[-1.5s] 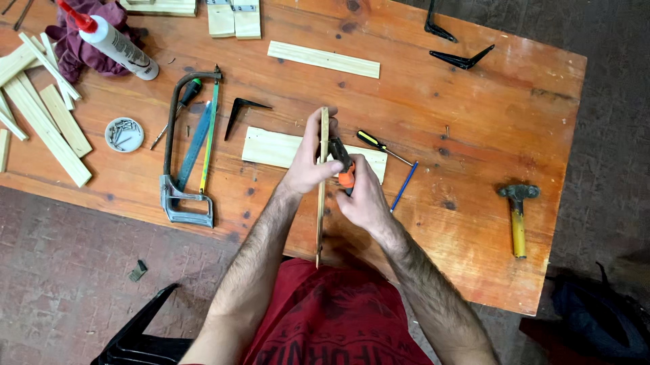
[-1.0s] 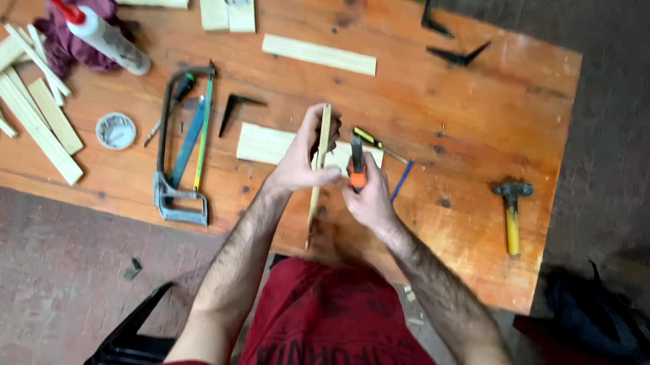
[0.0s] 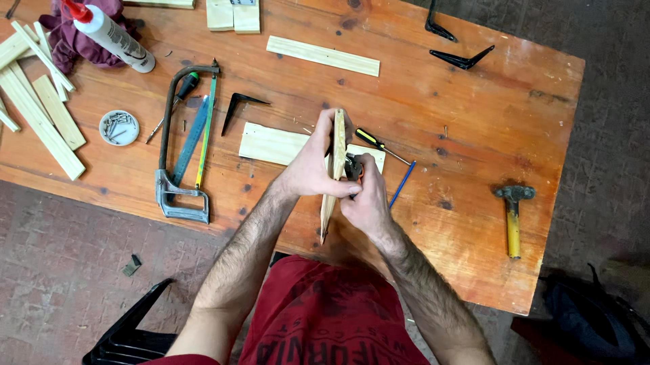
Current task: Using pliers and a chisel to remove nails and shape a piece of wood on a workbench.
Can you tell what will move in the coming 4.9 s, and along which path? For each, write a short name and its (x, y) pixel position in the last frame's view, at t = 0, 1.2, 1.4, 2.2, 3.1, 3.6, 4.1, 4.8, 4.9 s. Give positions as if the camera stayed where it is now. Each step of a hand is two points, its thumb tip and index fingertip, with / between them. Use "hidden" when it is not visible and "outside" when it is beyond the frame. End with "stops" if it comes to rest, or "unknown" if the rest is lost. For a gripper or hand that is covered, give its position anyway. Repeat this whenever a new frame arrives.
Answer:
orange-handled pliers: (354, 177) (360, 200) (362, 196) (391, 185) (411, 191) (447, 188) (450, 193) (433, 218) (438, 209)
pale wooden board with a dark knot: (332, 177) (335, 190) (333, 184) (321, 195) (325, 212) (353, 222) (355, 205) (336, 194) (342, 202)
left hand: (362, 189)/(348, 122) (351, 219)/(366, 141) (354, 213)/(359, 133) (348, 210)/(361, 141) (361, 223)/(354, 154) (399, 233)/(385, 157) (409, 237)/(407, 158) (392, 250)/(418, 189) (393, 242)/(406, 174)
right hand: (348, 190)/(353, 168) (355, 212)/(349, 198) (359, 206)/(362, 192) (398, 198)/(402, 172) (415, 184)/(425, 184) (455, 175)/(458, 180) (454, 184)/(455, 184) (420, 216)/(437, 211) (426, 204)/(445, 199)

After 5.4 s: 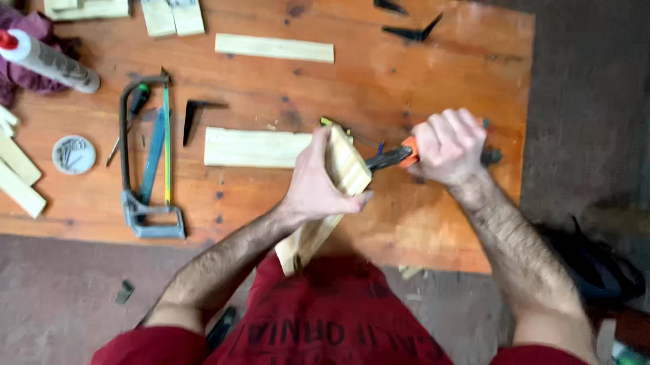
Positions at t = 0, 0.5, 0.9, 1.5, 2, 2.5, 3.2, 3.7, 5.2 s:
orange-handled pliers: (410, 151) (402, 194) (405, 174) (404, 171) (555, 204) (455, 157) (385, 168) (382, 175) (371, 178)
pale wooden board with a dark knot: (322, 205) (301, 182) (315, 197) (305, 195) (277, 173) (313, 181) (317, 187) (319, 191) (292, 210)
left hand: (368, 197)/(341, 130) (365, 225)/(369, 164) (362, 215)/(350, 137) (362, 214)/(360, 166) (284, 171)/(294, 132) (344, 193)/(316, 121) (349, 201)/(328, 128) (346, 203)/(337, 154) (339, 228)/(309, 200)
right hand: (418, 133)/(423, 142) (391, 195)/(403, 187) (407, 160)/(414, 158) (395, 164)/(414, 159) (545, 183)/(560, 196) (450, 162)/(454, 151) (396, 165)/(387, 151) (391, 173)/(396, 163) (379, 178)/(390, 164)

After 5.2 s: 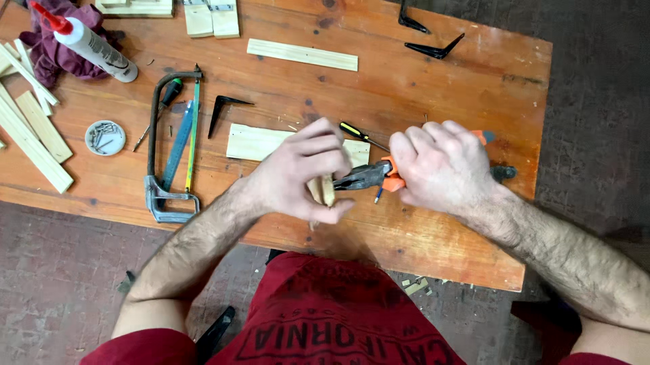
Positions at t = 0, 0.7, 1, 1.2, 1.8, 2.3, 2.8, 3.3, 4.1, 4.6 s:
orange-handled pliers: (392, 173) (417, 167) (476, 162) (499, 160) (399, 171) (382, 177) (385, 184) (410, 187) (436, 170) (389, 183)
pale wooden board with a dark knot: (320, 191) (347, 199) (187, 191) (266, 168) (322, 177) (321, 186) (319, 200) (324, 226) (305, 185) (322, 189)
left hand: (362, 211)/(337, 182) (369, 210)/(358, 203) (258, 212)/(244, 196) (303, 175)/(285, 166) (364, 218)/(324, 162) (361, 224)/(321, 171) (341, 209)/(332, 201) (346, 227)/(341, 223) (320, 148)/(341, 130) (330, 152)/(360, 125)
right hand: (399, 174)/(412, 160) (420, 153)/(434, 156) (579, 206)/(583, 195) (475, 168)/(514, 160) (404, 180)/(401, 153) (392, 175)/(388, 160) (389, 183)/(401, 169) (444, 173)/(451, 174) (439, 180)/(441, 149) (390, 193)/(393, 167)

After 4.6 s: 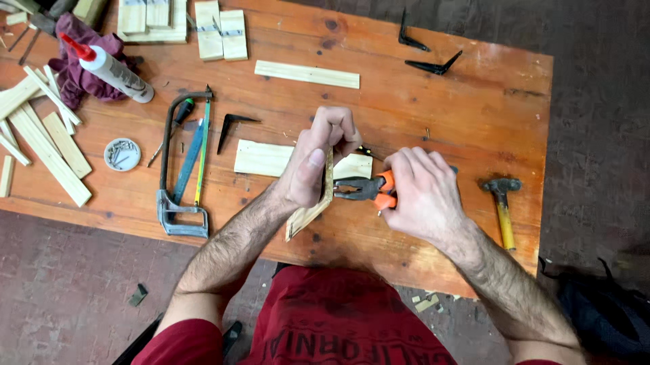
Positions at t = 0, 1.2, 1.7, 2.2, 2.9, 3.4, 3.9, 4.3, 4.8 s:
orange-handled pliers: (386, 189) (400, 177) (388, 190) (372, 206) (374, 192) (370, 183) (378, 173) (378, 181) (377, 207)
pale wooden board with a dark knot: (317, 193) (313, 181) (301, 176) (311, 157) (314, 177) (326, 185) (340, 205) (349, 208) (335, 205)
left hand: (322, 157)/(353, 132) (382, 207)/(371, 143) (375, 193)/(356, 140) (374, 172)/(345, 128) (330, 221)/(325, 147) (312, 231)/(338, 153) (307, 190)/(358, 142) (342, 205)/(359, 152) (343, 233)/(363, 186)
right hand: (388, 199)/(390, 173) (401, 182)/(405, 167) (385, 203)/(388, 189) (366, 219)/(367, 211) (370, 204)/(374, 178) (377, 175)/(371, 164) (385, 169)/(385, 151) (383, 180)/(381, 164) (375, 214)/(374, 194)

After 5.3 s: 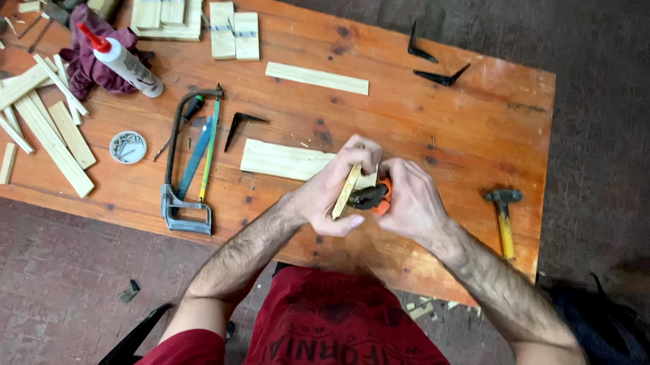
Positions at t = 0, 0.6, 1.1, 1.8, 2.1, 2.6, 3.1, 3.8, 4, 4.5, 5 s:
orange-handled pliers: (382, 197) (378, 207) (378, 204) (375, 195) (371, 195) (370, 188) (379, 190) (378, 202) (383, 195) (376, 201) (370, 217)
pale wooden board with a dark knot: (346, 191) (346, 192) (344, 190) (340, 177) (337, 175) (337, 175) (341, 178) (351, 184) (352, 192) (357, 192) (353, 196)
left hand: (361, 227)/(371, 176) (370, 211)/(362, 169) (376, 222)/(356, 168) (376, 201)/(355, 153) (372, 188)/(345, 150) (383, 182)/(337, 149) (381, 200)/(354, 146) (372, 231)/(367, 162) (366, 232)/(365, 162) (365, 237)/(364, 161) (371, 239)/(369, 183)
right hand: (378, 202)/(382, 178) (373, 210)/(376, 190) (365, 219)/(378, 193) (369, 203)/(373, 186) (368, 194)/(369, 187) (380, 186)/(374, 186) (372, 198)/(375, 180) (364, 211)/(376, 192) (375, 202)/(385, 181) (373, 214)/(378, 182) (352, 222)/(371, 205)

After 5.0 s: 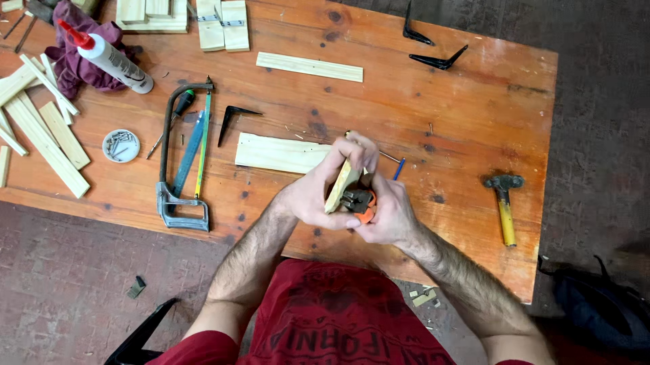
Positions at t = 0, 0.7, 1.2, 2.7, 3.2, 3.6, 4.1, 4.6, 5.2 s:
orange-handled pliers: (365, 205) (383, 175) (388, 176) (379, 159) (369, 154) (368, 159) (362, 172) (366, 151) (365, 149)
pale wooden board with a dark knot: (343, 185) (335, 175) (330, 155) (287, 184) stops
left hand: (362, 229)/(359, 171) (354, 201)/(342, 165) (361, 200)/(335, 124) (336, 155)/(346, 137) (361, 162)/(358, 154) (365, 170)/(361, 172) (360, 188)/(340, 190) (358, 158)/(352, 168) (362, 151)/(353, 159)
right hand: (346, 211)/(365, 192) (374, 187)/(384, 166) (375, 187)/(373, 173) (371, 163)/(376, 155) (385, 145)/(377, 153) (385, 150)/(375, 156) (378, 152)/(362, 140) (381, 139)/(371, 154) (376, 144)/(364, 144)

